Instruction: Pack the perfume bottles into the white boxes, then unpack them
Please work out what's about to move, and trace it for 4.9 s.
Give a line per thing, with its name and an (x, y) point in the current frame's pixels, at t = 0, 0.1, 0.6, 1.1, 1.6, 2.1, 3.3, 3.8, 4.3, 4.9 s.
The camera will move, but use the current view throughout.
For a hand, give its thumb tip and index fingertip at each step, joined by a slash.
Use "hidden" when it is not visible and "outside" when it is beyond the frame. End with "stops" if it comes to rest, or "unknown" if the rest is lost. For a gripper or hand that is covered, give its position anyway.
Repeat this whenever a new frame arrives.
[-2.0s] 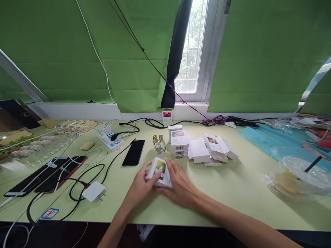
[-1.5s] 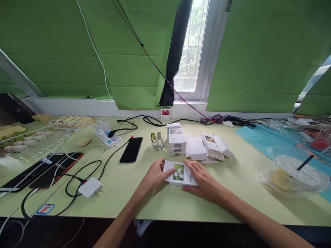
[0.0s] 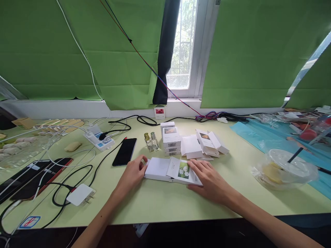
white perfume box with green flower picture: (185, 172) (187, 172) (209, 143) (206, 147) (207, 145) (184, 174) (182, 176) (205, 129) (195, 139) (190, 145)
white cardboard insert: (157, 169) (157, 169) (156, 163) (158, 156) (158, 155) (155, 154) (155, 154) (157, 157) (156, 161) (159, 163)
round glass perfume bottle with green label: hidden hidden (159, 169) (162, 168) (162, 168) hidden hidden (162, 168) (161, 171) (153, 171)
left hand: (149, 165)/(148, 165) (147, 166)/(147, 167) (150, 159)/(151, 162) (157, 166)/(157, 157) (159, 166)/(158, 161) (170, 176)/(172, 158) (169, 173)/(167, 166) (158, 170)/(160, 161) (168, 177)/(161, 172) (159, 177)/(154, 165)
right hand: (189, 185)/(185, 163) (192, 183)/(187, 163) (214, 144)/(205, 143) (207, 152)/(198, 144) (210, 149)/(203, 142) (196, 176)/(184, 162) (191, 177)/(193, 174) (209, 135)/(213, 128) (197, 150)/(195, 145) (193, 157)/(189, 153)

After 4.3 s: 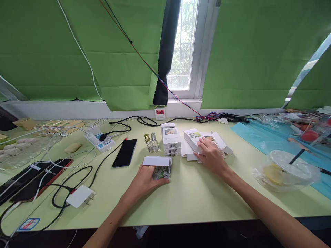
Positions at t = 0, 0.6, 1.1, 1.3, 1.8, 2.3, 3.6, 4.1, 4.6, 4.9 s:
white perfume box with green flower picture: (195, 140) (191, 146) (190, 147) (190, 144) (189, 140) stops
white cardboard insert: (157, 163) (159, 164) (153, 168) (153, 168) (151, 166) (157, 175) (204, 135) (204, 141) stops
round glass perfume bottle with green label: (161, 172) (153, 172) (133, 164) (134, 156) (141, 149) hidden (144, 145) stops
white perfume box with yellow flower picture: (172, 136) (172, 136) (172, 136) (172, 136) (172, 136) (172, 136) (172, 136) (172, 153) (174, 182) (176, 172)
left hand: (169, 179)/(161, 173) (160, 179)/(154, 166) (140, 170)/(132, 163) (137, 163)/(132, 157) (142, 156)/(138, 148) unknown
right hand: (198, 151)/(196, 146) (193, 158)/(189, 153) (192, 159)/(190, 163) (187, 159)/(186, 158) (152, 191)/(149, 171) (163, 197)/(159, 179) (209, 132)/(209, 129) (188, 158)/(187, 155) (180, 171)/(179, 168) (179, 161)/(174, 158)

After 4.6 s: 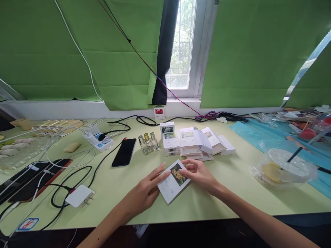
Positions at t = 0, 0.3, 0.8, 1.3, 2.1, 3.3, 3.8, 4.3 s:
white perfume box with yellow flower picture: (174, 181) (175, 171) (172, 180) (172, 180) (174, 175) (183, 175) (188, 174) (185, 166)
left hand: (156, 185)/(170, 173) (161, 168)/(170, 160) (168, 166)/(167, 178) (168, 174)/(155, 181) (162, 180)/(169, 172) (135, 169)/(136, 163) (177, 175)/(183, 167) (177, 172)/(176, 168)
right hand: (180, 170)/(178, 167) (179, 160)/(174, 157) (167, 179)/(169, 157) (178, 198)/(168, 165) (183, 193)/(175, 166) (195, 189)/(188, 163) (201, 180)/(190, 169) (206, 168)/(204, 168)

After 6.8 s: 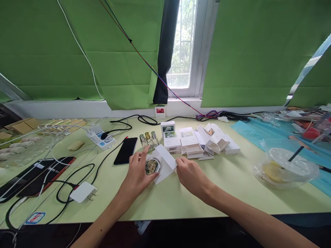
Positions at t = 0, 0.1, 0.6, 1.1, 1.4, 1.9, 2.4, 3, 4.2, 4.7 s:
white cardboard insert: (165, 163) (166, 162) (166, 169) (181, 152) (200, 134) (197, 140) stops
round glass perfume bottle with gold cap: (152, 166) (153, 165) (142, 156) (137, 149) stops
white perfume box with green flower picture: (171, 138) (171, 138) (171, 138) (171, 138) (171, 138) (171, 140) (174, 170) (178, 183) (176, 176) (176, 175)
left hand: (156, 170)/(151, 147) (155, 170)/(154, 148) (142, 165)/(150, 149) (142, 154)/(144, 140) (151, 150)/(148, 139) (170, 151)/(175, 142) (168, 182)/(176, 174) (168, 171)/(168, 173) (171, 169)/(165, 166) (165, 167)/(164, 170)
right hand: (183, 166)/(178, 171) (181, 166)/(178, 171) (185, 169)/(184, 176) (204, 153)/(201, 156) (211, 140)/(214, 132) (180, 173)/(179, 169) (178, 165)/(178, 167) (176, 211)/(179, 167) (187, 193)/(177, 163) (186, 188)/(178, 162)

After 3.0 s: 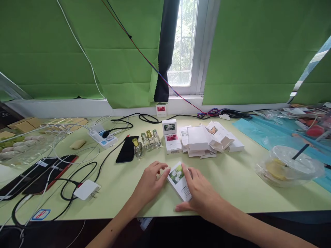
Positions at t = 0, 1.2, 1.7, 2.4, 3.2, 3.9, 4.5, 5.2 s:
white perfume box with green flower picture: (180, 181) (178, 174) (178, 174) (181, 171) (183, 170) (183, 171) stops
left hand: (170, 169)/(170, 171) (173, 167)/(166, 164) (167, 166)/(166, 168) (167, 175)/(167, 168) (174, 178)/(170, 164) (175, 175)/(172, 171) (176, 177)/(170, 173) (171, 176)/(172, 181)
right hand: (178, 208)/(180, 166) (189, 190)/(179, 161) (188, 186)/(180, 161) (191, 150)/(186, 167) (193, 151)/(190, 167) (192, 154)/(194, 170) (190, 157)/(194, 171) (185, 175)/(178, 170)

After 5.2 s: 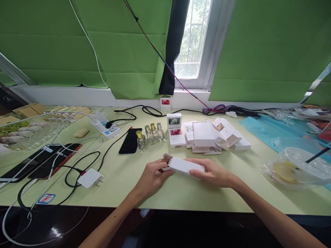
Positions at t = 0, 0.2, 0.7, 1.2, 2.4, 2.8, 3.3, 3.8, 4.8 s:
white perfume box with green flower picture: (185, 167) (182, 174) (185, 170) (188, 168) (183, 164) (182, 157) (184, 165) (229, 115) (219, 137)
white cardboard insert: hidden hidden (158, 168) (157, 170) (165, 177) stops
left hand: (174, 170)/(174, 175) (168, 173)/(172, 178) (151, 168)/(154, 175) (140, 171)/(150, 169) (174, 158)/(169, 147) (168, 153)/(165, 149) (160, 155)/(165, 154) (147, 166)/(146, 167) (154, 181)/(142, 187)
right hand: (189, 170)/(182, 165) (188, 190)/(178, 165) (194, 184)/(183, 162) (197, 180)/(187, 159) (200, 150)/(185, 157) (195, 171)/(191, 157) (202, 170)/(201, 151) (235, 121)/(242, 120) (222, 141)/(217, 139)

